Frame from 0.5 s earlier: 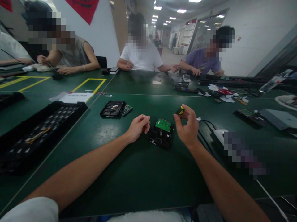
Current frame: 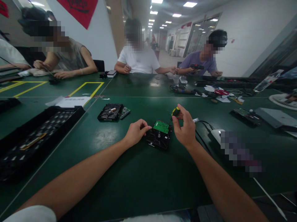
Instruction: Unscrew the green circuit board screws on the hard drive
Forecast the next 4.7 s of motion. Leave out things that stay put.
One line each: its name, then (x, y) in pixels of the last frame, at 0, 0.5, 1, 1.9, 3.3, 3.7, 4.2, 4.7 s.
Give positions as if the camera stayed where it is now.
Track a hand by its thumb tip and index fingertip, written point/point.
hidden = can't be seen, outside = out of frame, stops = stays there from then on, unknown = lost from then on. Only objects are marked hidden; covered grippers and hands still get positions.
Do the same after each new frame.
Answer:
left hand: (151, 126)/(147, 127) (152, 126)/(148, 128) (151, 128)/(151, 129) (152, 129)/(155, 128) (166, 152)/(169, 137) stops
right hand: (173, 117)/(177, 105) (174, 118)/(178, 105) (173, 118)/(177, 107) (174, 117)/(176, 108) (175, 117)/(176, 106) (176, 117)/(177, 106) (176, 114)/(176, 106) (171, 106)/(169, 107)

